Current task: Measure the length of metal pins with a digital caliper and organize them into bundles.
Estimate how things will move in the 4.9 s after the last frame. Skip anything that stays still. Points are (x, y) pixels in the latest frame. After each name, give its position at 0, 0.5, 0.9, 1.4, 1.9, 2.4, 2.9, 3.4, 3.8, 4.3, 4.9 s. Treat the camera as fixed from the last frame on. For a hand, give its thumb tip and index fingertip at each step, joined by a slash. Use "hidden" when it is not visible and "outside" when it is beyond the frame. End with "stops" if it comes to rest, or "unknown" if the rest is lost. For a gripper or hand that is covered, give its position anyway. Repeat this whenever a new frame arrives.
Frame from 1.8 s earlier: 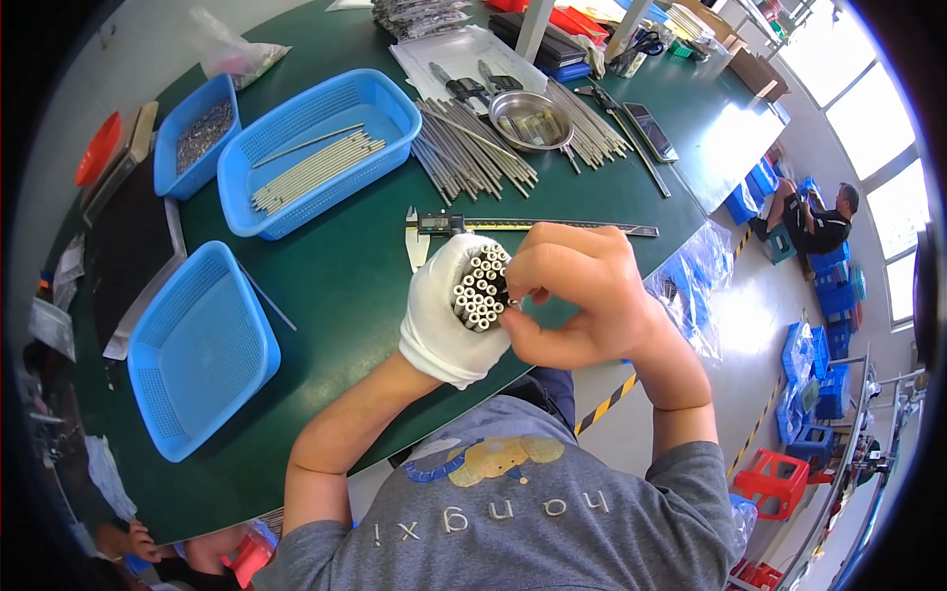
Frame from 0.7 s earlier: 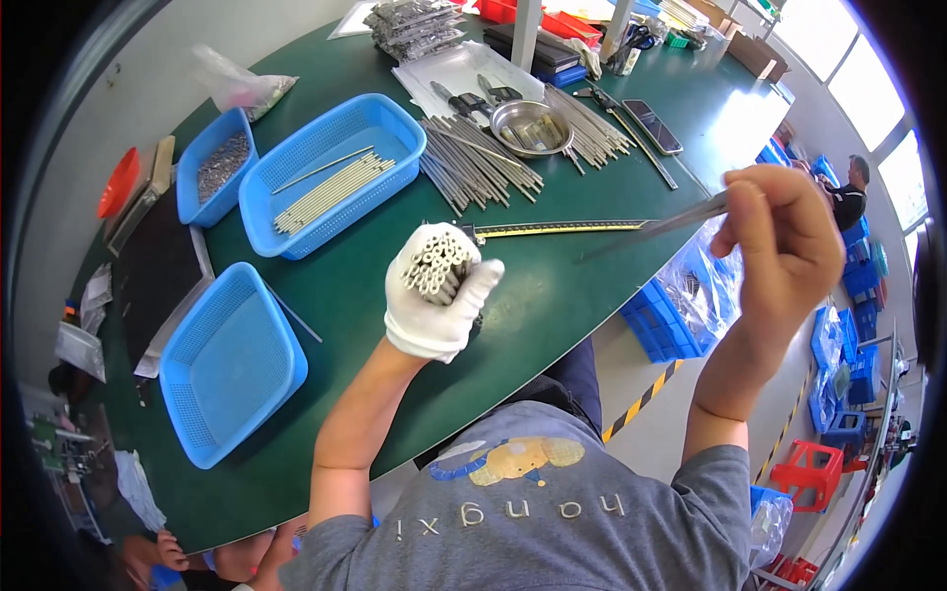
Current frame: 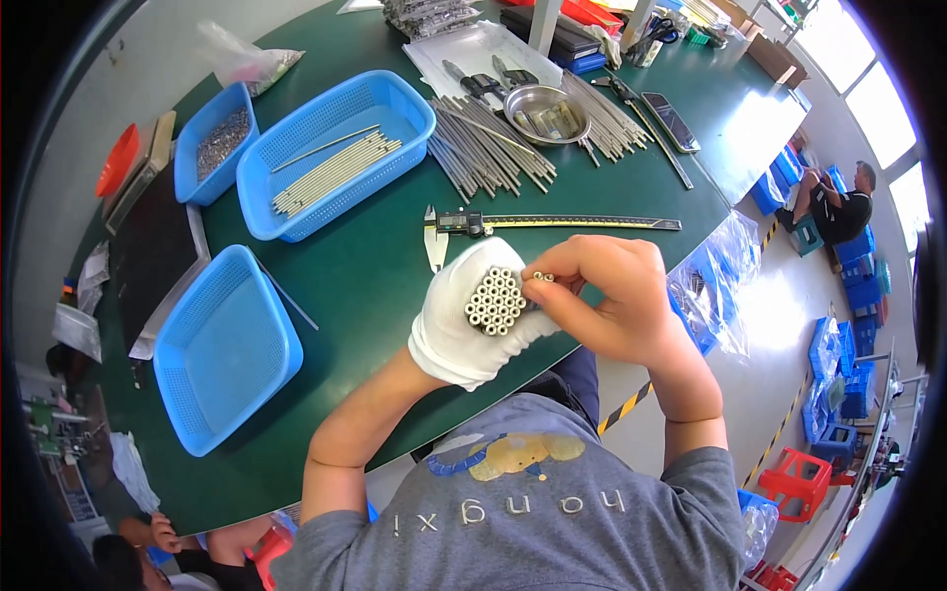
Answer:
bundle of hollow metal pins: (494, 301) (491, 294) (491, 291) (494, 286) (507, 283) (539, 273) (535, 274) (531, 288) (526, 289) (511, 287) (517, 289)
pair of hollow metal pins: (542, 278) (530, 283) (531, 289) (531, 275) (543, 269) (566, 263) (560, 267) (588, 279) (595, 295) (699, 102) (629, 130)
left hand: (557, 323)/(525, 286) (539, 314)/(525, 273) (530, 320)/(526, 282) (537, 306)/(525, 276) (544, 300)/(529, 269) (560, 301)/(548, 270) (557, 300)/(540, 270) (551, 311)/(542, 274) (544, 313)/(538, 279) (540, 307)/(536, 287) (544, 308)/(538, 287)
right hand: (528, 291)/(539, 279) (529, 300)/(522, 271) (526, 298)/(529, 275) (528, 295)/(526, 272) (533, 289)/(531, 262) (560, 277)/(558, 248) (561, 271)/(561, 253) (593, 279)/(601, 262) (602, 290)/(610, 277) (714, 71)/(717, 81) (633, 127)/(634, 140)

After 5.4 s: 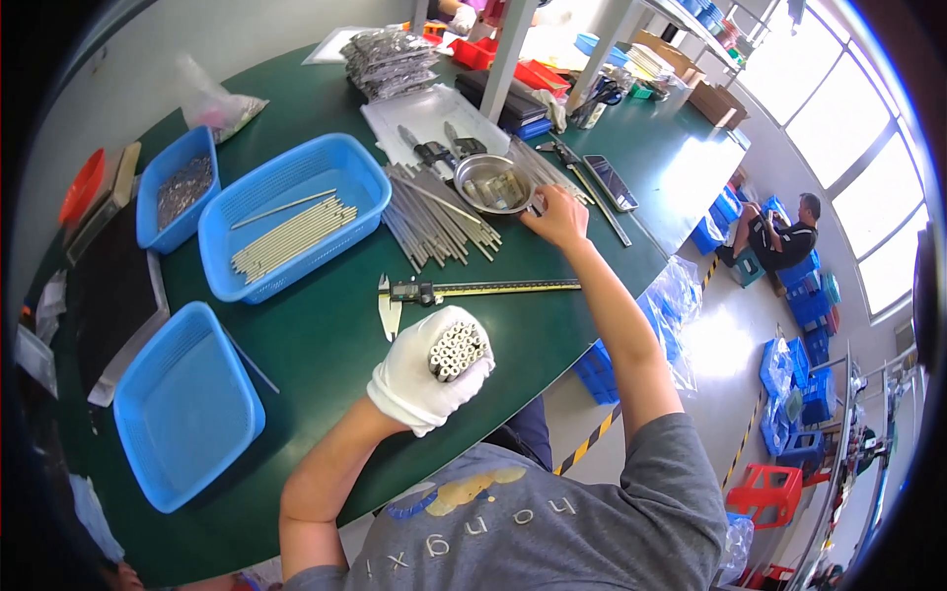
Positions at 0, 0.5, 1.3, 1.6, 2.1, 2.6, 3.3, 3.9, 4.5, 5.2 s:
bundle of hollow metal pins: (457, 350) (464, 353) (474, 357) (469, 365) (471, 364) (463, 350) (471, 353) (480, 347) (498, 343) (495, 329)
left hand: (488, 366)/(482, 351) (488, 371)/(483, 355) (501, 376)/(491, 352) (502, 382)/(487, 354) (497, 388)/(491, 349) (491, 375)/(484, 339) (500, 375)/(495, 343) (503, 374)/(496, 339) (507, 364)/(505, 339) (492, 361)/(500, 327)
right hand: (523, 212)/(539, 194) (541, 197)/(563, 176) (558, 218)/(573, 180) (524, 338)/(513, 296) (478, 379)/(479, 336) (476, 366)/(466, 350) (489, 361)/(458, 337) (493, 364)/(476, 348) (487, 334)/(492, 325) (492, 320)/(482, 322)

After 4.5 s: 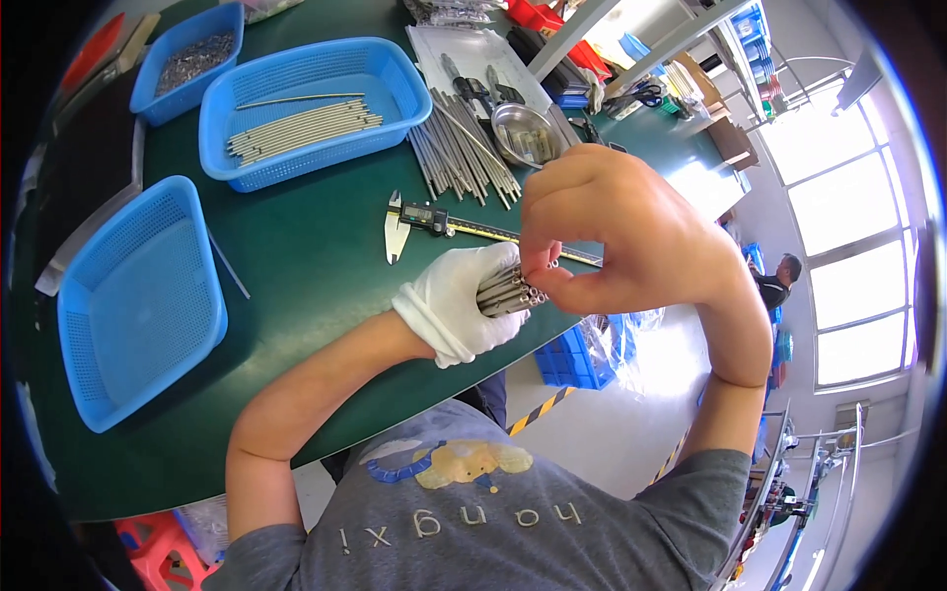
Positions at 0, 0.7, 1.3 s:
left hand: (516, 313)/(520, 286) (498, 307)/(514, 272) (510, 306)/(514, 274)

